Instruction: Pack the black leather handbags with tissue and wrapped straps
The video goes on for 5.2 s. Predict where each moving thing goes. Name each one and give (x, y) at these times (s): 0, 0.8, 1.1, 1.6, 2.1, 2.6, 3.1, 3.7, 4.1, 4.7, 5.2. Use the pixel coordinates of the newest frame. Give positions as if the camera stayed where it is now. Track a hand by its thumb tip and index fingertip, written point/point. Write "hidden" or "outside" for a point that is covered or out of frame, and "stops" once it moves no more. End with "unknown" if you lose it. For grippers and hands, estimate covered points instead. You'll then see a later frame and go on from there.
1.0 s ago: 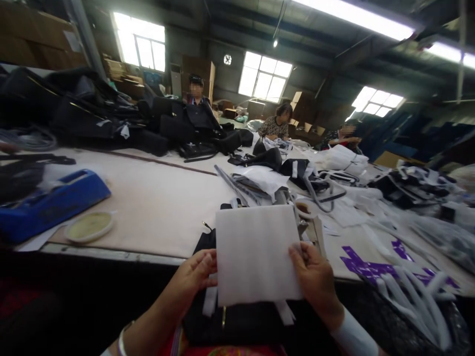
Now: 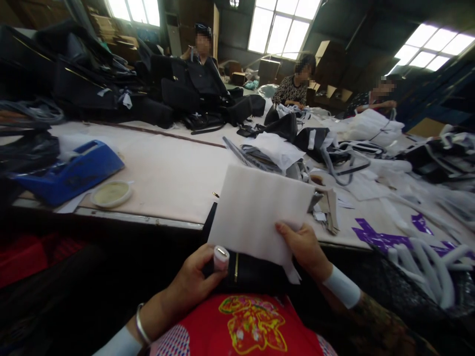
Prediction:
white foam sheet: (260, 215) (258, 240) (256, 240) (257, 240) (259, 246) (251, 241) (252, 240) (256, 232) stops
black leather handbag: (249, 269) (238, 267) (233, 267) (236, 268) (235, 274) (239, 274) (238, 271) (233, 250) stops
left hand: (224, 269)/(223, 268) (267, 219)/(273, 198) (269, 224)/(272, 198) (267, 215)/(262, 193) (268, 226)/(271, 206) (227, 213)/(224, 199) (231, 219)/(227, 206) (289, 259)/(285, 264) (302, 271)/(292, 270) (301, 272)/(292, 267) (297, 273)/(292, 273)
right hand: (277, 222)/(276, 224) (286, 235)/(284, 248) (279, 267)/(279, 248) (297, 286)/(291, 282) (297, 256)/(289, 250) (283, 229)/(283, 221) (297, 241)/(294, 239) (297, 267)/(295, 275) (305, 271)/(297, 266) (306, 279)/(300, 276) (306, 277)/(304, 287)

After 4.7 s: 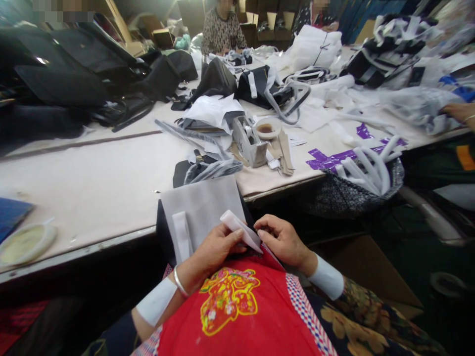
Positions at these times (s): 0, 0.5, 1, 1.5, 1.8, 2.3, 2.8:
white foam sheet: (203, 212) (203, 212) (203, 212) (203, 212) (203, 212) (203, 212) (202, 226)
black leather handbag: (201, 236) (201, 237) (201, 237) (200, 236) (199, 235) (201, 239) (196, 247)
left hand: (248, 231)/(247, 228) (248, 232)/(247, 233) (248, 239)/(250, 240) (251, 237)/(250, 235) (250, 234)/(249, 232) (244, 235)/(247, 228) (154, 229)/(158, 225)
right hand: (257, 234)/(253, 233) (255, 232)/(256, 241) (252, 237)/(255, 244) (252, 235)/(250, 233) (260, 234)/(256, 232) (246, 233)/(251, 245) (227, 202)/(224, 194)

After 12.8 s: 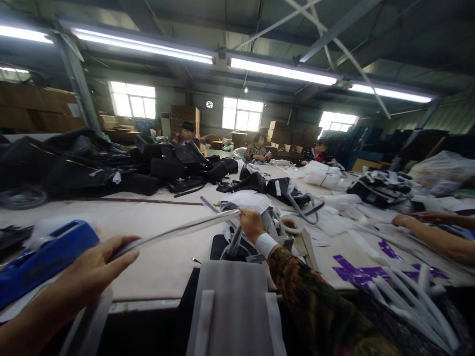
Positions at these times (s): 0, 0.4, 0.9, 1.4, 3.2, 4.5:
plastic-wrapped black strap: (174, 230) (189, 252) (210, 236) (224, 238) (239, 245) (221, 248)
left hand: (139, 246)/(139, 243) (183, 294)/(182, 291) (217, 232)/(218, 229) (231, 245)/(230, 245) (236, 266)/(234, 278) (218, 290)/(214, 299)
right hand: (241, 214)/(236, 210) (243, 216)/(238, 209) (211, 292)/(210, 310) (225, 267)/(223, 294) (231, 280)/(229, 300) (226, 299)/(224, 299)

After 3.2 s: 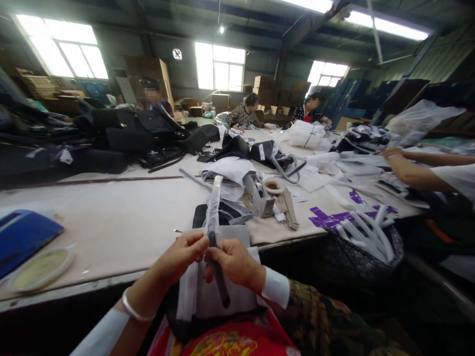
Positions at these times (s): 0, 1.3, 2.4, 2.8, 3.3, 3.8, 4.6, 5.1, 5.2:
plastic-wrapped black strap: (213, 213) (198, 217) (201, 221) (203, 222) (211, 220) (195, 227) (197, 238) (213, 240) (210, 240)
left hand: (209, 233)/(209, 244) (193, 257)/(192, 264) (200, 266)/(203, 269) (203, 271)/(207, 281) (206, 281)/(215, 281) (200, 273)/(200, 286) (206, 272)/(207, 280) (206, 294)/(217, 294) (207, 296)/(216, 295)
right hand: (204, 248)/(205, 264) (207, 261)/(205, 261) (202, 265)/(207, 274) (200, 273)/(207, 281) (206, 275)/(209, 283) (204, 284)/(207, 295) (207, 280)/(209, 288) (209, 278)/(217, 282) (206, 280)/(214, 284)

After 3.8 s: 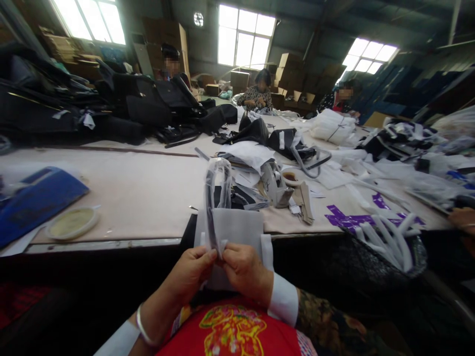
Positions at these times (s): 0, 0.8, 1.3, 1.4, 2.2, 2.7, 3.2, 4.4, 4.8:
plastic-wrapped black strap: (212, 206) (214, 217) (231, 221) (228, 220) (223, 233) (223, 238) (223, 228) (229, 230) (229, 229)
left hand: (217, 250)/(215, 262) (222, 250)/(222, 257) (221, 270)/(231, 271) (222, 272)/(230, 272) (222, 271)/(222, 273) (223, 267)/(225, 269) (226, 242)/(228, 247) (222, 217)/(238, 215) (211, 214)/(218, 210)
right hand: (219, 261)/(220, 270) (222, 257)/(222, 265) (228, 256)/(233, 261) (224, 257)/(230, 263) (219, 257)/(225, 263) (226, 260)/(232, 268) (223, 253)/(223, 258) (230, 229)/(237, 237) (232, 230)/(238, 237)

